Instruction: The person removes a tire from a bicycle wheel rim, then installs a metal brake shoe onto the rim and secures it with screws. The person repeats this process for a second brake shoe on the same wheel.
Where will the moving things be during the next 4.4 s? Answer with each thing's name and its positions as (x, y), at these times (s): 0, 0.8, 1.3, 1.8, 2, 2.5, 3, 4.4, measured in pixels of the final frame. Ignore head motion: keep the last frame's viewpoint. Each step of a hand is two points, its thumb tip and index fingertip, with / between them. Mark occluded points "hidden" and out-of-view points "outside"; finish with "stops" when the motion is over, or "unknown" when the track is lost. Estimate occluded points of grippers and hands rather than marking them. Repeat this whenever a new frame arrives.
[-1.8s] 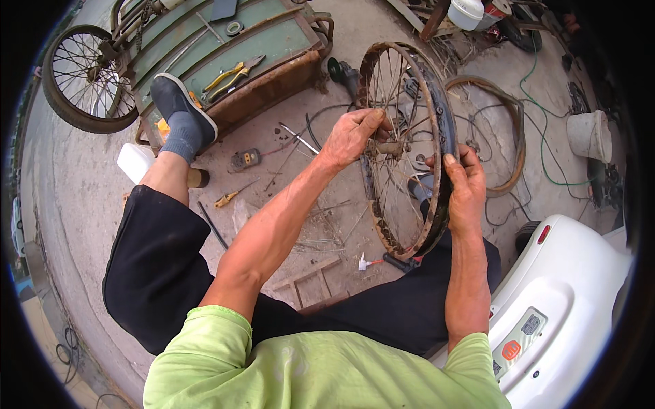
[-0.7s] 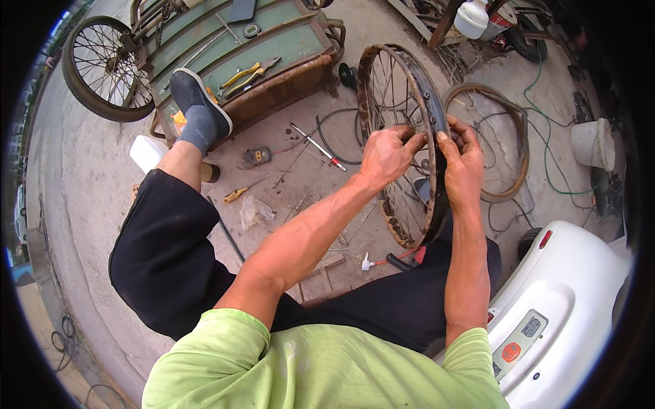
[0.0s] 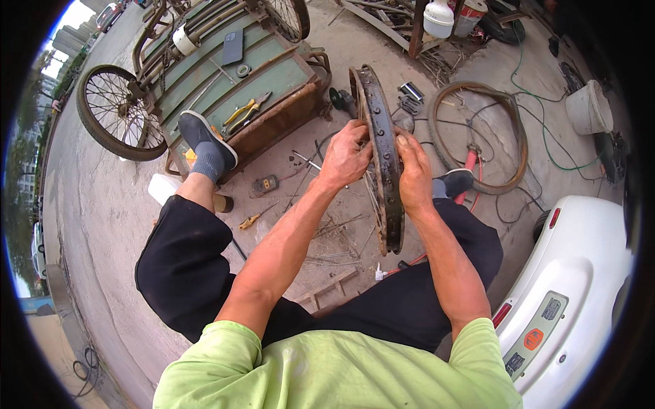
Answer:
rusty spoked wheel rim: (379, 156) (374, 164) (380, 162) (375, 163) (377, 163) (371, 164) (366, 165) (363, 165)
left hand: (374, 141)/(375, 132) (358, 148)/(362, 145) (358, 147)/(362, 145) (352, 146)/(358, 143) (351, 145)/(357, 141) (350, 147)/(352, 142) (344, 146)/(350, 143) (354, 118)/(348, 104)
right hand: (399, 139)/(385, 129) (423, 126)/(439, 120) (427, 124)/(444, 123) (420, 130)/(435, 127) (390, 144)/(401, 139) (362, 155)/(365, 140) (365, 152)/(368, 142) (356, 138)/(358, 132)

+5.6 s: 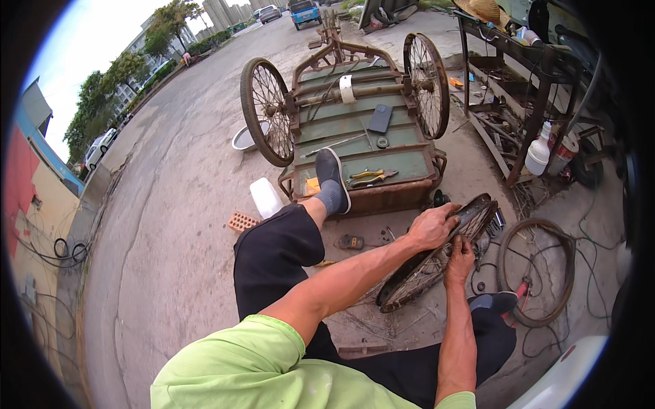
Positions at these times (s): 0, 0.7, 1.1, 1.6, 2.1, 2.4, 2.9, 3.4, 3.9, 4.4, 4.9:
left hand: (456, 218)/(456, 207) (462, 221)/(461, 208) (462, 222)/(460, 210) (463, 222)/(461, 209) (468, 226)/(468, 213) (464, 226)/(464, 213) (473, 233)/(474, 219) (471, 230)/(472, 217) (473, 233)/(475, 219) (468, 235)/(470, 220) (455, 228)/(457, 216)
right hand: (457, 235)/(452, 236) (466, 239)/(458, 240) (464, 239)/(456, 241) (459, 234)/(452, 239) (464, 237)/(458, 238) (461, 237)/(456, 240) (467, 242)/(462, 245) (465, 239)/(460, 247) (467, 244)/(462, 250) (464, 245)/(460, 250) (451, 244)/(459, 238)

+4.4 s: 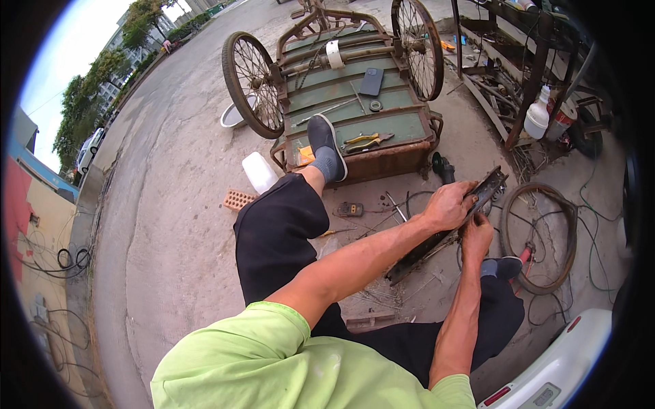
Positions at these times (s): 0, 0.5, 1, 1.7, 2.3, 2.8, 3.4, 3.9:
rusty spoked wheel rim: (447, 226) (451, 224) (455, 226) (455, 228) (453, 229) (455, 229) (453, 228) (461, 230)
left hand: (473, 198)/(473, 183) (459, 191)/(460, 179) (461, 192)/(462, 181) (460, 201)/(463, 189) (456, 207)/(459, 194) (454, 204)/(458, 189) (460, 202)/(458, 192) (384, 213)/(383, 214)
right hand: (468, 209)/(464, 214) (455, 208)/(463, 202) (458, 203)/(465, 200) (463, 212)/(467, 201) (462, 207)/(462, 206) (470, 200)/(471, 199) (466, 200)/(463, 194) (486, 209)/(483, 205)

